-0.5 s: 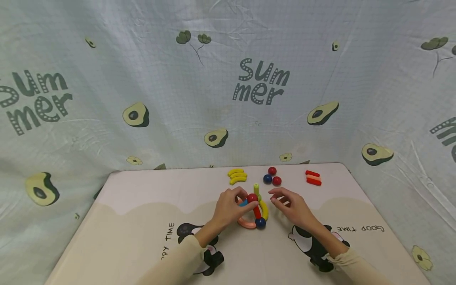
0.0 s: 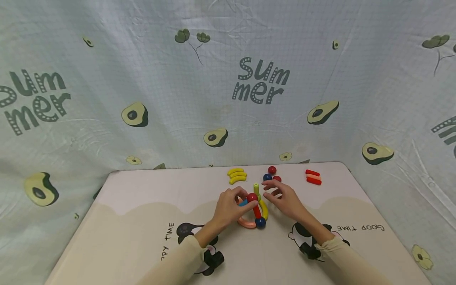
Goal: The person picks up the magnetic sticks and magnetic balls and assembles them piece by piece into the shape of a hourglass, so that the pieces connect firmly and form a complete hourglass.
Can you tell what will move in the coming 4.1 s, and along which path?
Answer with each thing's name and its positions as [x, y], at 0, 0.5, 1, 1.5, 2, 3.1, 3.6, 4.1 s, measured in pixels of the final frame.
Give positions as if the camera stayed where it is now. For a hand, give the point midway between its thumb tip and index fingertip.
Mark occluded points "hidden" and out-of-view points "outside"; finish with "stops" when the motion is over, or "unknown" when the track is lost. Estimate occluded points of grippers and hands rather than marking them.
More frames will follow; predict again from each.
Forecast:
right hand: [260, 190] [253, 189] [257, 195] [253, 204] [251, 204] [252, 205] [280, 189] [309, 180]

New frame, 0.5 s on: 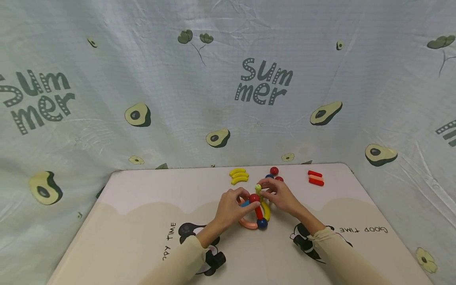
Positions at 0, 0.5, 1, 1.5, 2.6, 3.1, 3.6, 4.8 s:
right hand: [255, 190] [259, 196] [255, 205] [253, 205] [254, 206] [282, 190] [311, 181] [308, 184]

